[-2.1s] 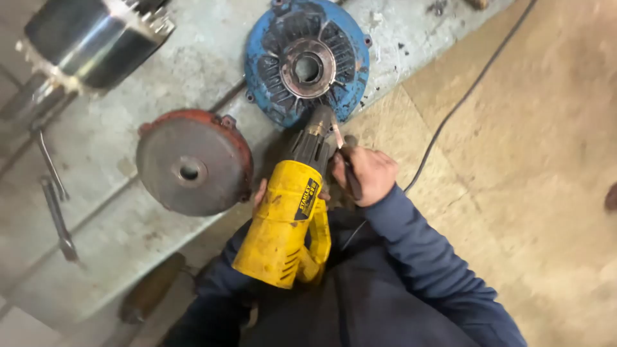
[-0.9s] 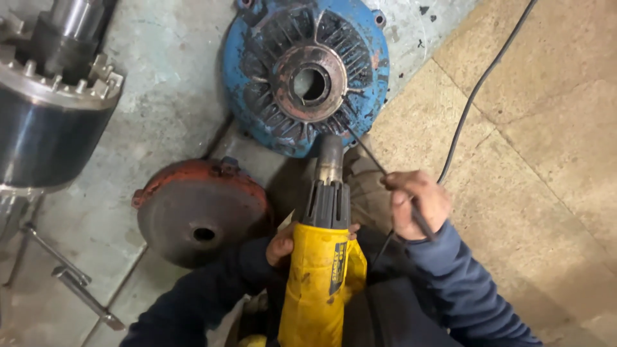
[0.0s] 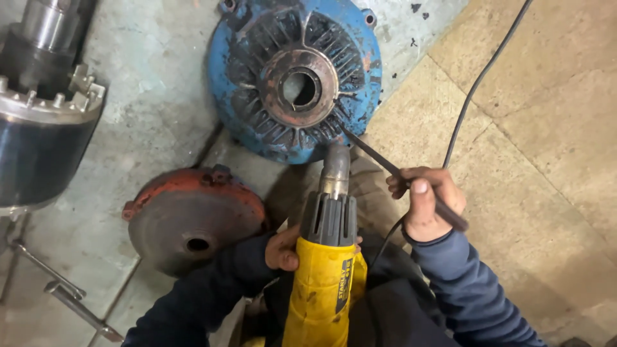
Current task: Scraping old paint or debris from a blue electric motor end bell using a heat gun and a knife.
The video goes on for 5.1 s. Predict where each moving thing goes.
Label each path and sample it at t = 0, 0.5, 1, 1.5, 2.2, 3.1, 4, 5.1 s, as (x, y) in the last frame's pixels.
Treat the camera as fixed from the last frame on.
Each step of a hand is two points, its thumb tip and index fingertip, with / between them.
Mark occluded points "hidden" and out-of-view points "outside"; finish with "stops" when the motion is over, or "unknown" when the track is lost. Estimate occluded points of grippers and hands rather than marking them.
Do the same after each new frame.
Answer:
knife with dark handle: (402, 176) (403, 175) (401, 161) (402, 159) (412, 187) (383, 178) (437, 161) (444, 169)
left hand: (292, 261)/(349, 228) (297, 262)/(353, 230) (299, 260)/(353, 229) (299, 261)/(353, 228) (295, 256)/(353, 230) (291, 258)/(346, 237) (289, 259)/(341, 224) (293, 264)/(343, 240)
right hand: (418, 183)/(409, 176) (424, 180)/(413, 173) (431, 156)/(410, 157) (430, 152)/(409, 156) (420, 196)/(424, 185) (387, 183)/(400, 184) (463, 171)/(454, 163) (430, 215)/(436, 171)

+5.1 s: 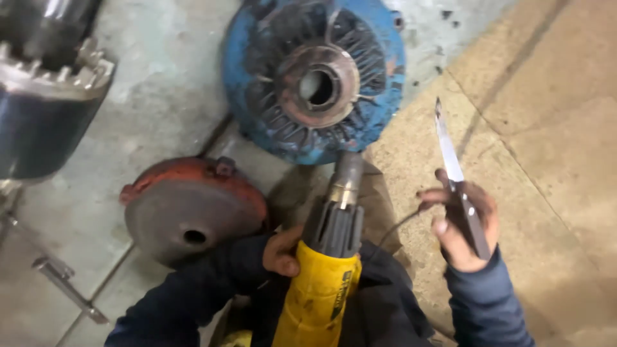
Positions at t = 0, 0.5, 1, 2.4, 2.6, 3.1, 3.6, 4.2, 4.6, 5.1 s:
yellow heat gun: (327, 268) (319, 272) stops
knife with dark handle: (457, 181) (409, 202) (390, 206) (406, 196) (402, 194) (385, 175) (449, 168) (451, 108) (417, 194) (385, 190)
right hand: (439, 227)/(448, 182) (410, 243)/(410, 203) (399, 227)/(397, 198) (420, 215)/(408, 193) (417, 215)/(406, 192) (400, 195)/(395, 173) (456, 192)/(459, 169) (433, 138)/(453, 114) (433, 210)/(439, 189) (395, 214)/(394, 192)

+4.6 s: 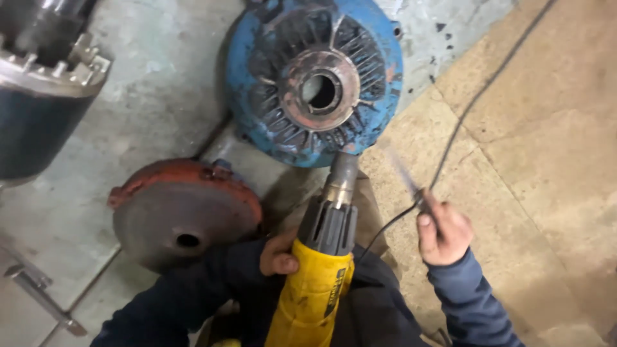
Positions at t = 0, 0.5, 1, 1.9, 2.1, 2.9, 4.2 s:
knife with dark handle: (415, 193) (387, 188) (377, 175) (397, 176) (390, 181) (403, 182) (390, 209)
right hand: (430, 208)/(435, 188) (396, 211)/(396, 189) (383, 199)/(388, 178) (405, 194)/(407, 176) (396, 199)/(399, 182) (411, 201)/(419, 184) (404, 227)/(399, 205)

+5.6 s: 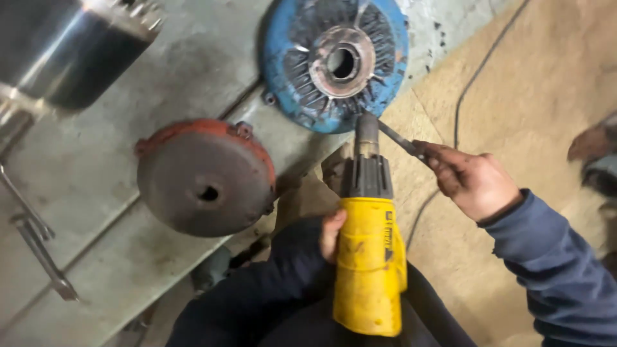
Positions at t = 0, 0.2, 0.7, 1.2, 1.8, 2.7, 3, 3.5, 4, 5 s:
yellow heat gun: (369, 236) (380, 237) (369, 233) (369, 231) (368, 231) (372, 226) (371, 232) (376, 230) (375, 226) (376, 225)
knife with dark handle: (413, 149) (406, 151) (389, 166) (397, 160) (394, 164) (386, 151) (410, 146) (436, 112) (448, 103) (395, 160)
left hand: (342, 211)/(386, 210) (352, 212)/(391, 210) (338, 206)/(386, 206) (336, 208)/(385, 206) (337, 208)/(384, 204) (340, 209)/(385, 197) (336, 220)/(382, 202) (341, 220)/(384, 198) (340, 216)/(385, 199) (346, 209)/(389, 193)
right hand: (437, 165)/(420, 142) (429, 168)/(417, 145) (415, 178)/(399, 158) (409, 170)/(395, 155) (406, 170)/(389, 156) (407, 158)/(386, 147) (425, 150)/(404, 137) (432, 131)/(441, 114) (441, 130)/(457, 108) (411, 173)/(393, 153)

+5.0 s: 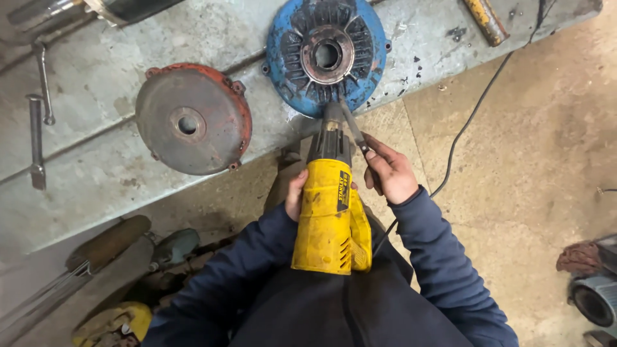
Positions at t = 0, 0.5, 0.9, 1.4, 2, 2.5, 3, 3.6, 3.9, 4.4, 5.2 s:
knife with dark handle: (361, 141) (357, 138) (364, 131) (363, 127) (359, 116) (362, 115) (357, 123) (359, 126) (362, 120) (365, 116) (365, 132)
left hand: (303, 166)/(347, 169) (302, 165)/(345, 169) (301, 167)/(344, 169) (299, 163)/(344, 170) (298, 157)/(344, 164) (294, 156)/(341, 163) (293, 157)/(339, 164) (295, 157)/(342, 163) (296, 158)/(343, 164) (297, 156)/(345, 165) (303, 159)/(346, 165)
right hand: (370, 154)/(361, 138) (366, 152)/(362, 131) (372, 140)/(362, 122) (369, 139)/(359, 121) (371, 129)/(362, 118) (373, 131)/(365, 118) (367, 137)/(359, 117) (369, 138)/(360, 117) (368, 137)/(362, 116) (370, 136)/(362, 114) (374, 145)/(365, 128)

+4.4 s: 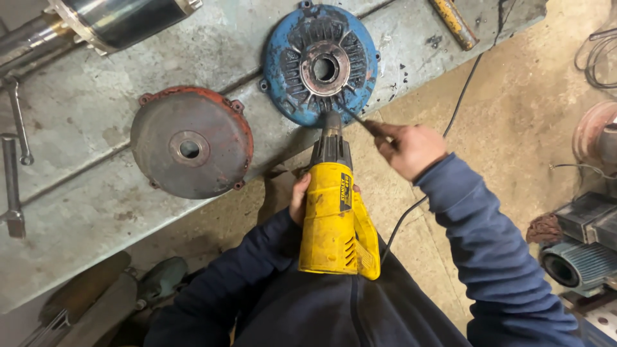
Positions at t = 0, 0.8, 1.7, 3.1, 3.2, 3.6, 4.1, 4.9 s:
knife with dark handle: (367, 126) (363, 142) (413, 126) (394, 129) (394, 133) (378, 144) (365, 141) (404, 123)
right hand: (374, 144)/(363, 125) (373, 153)/(362, 137) (406, 146)/(418, 129) (397, 143)/(400, 127) (398, 147)/(400, 133) (387, 150)/(377, 138) (373, 151)/(365, 137) (403, 139)/(406, 124)

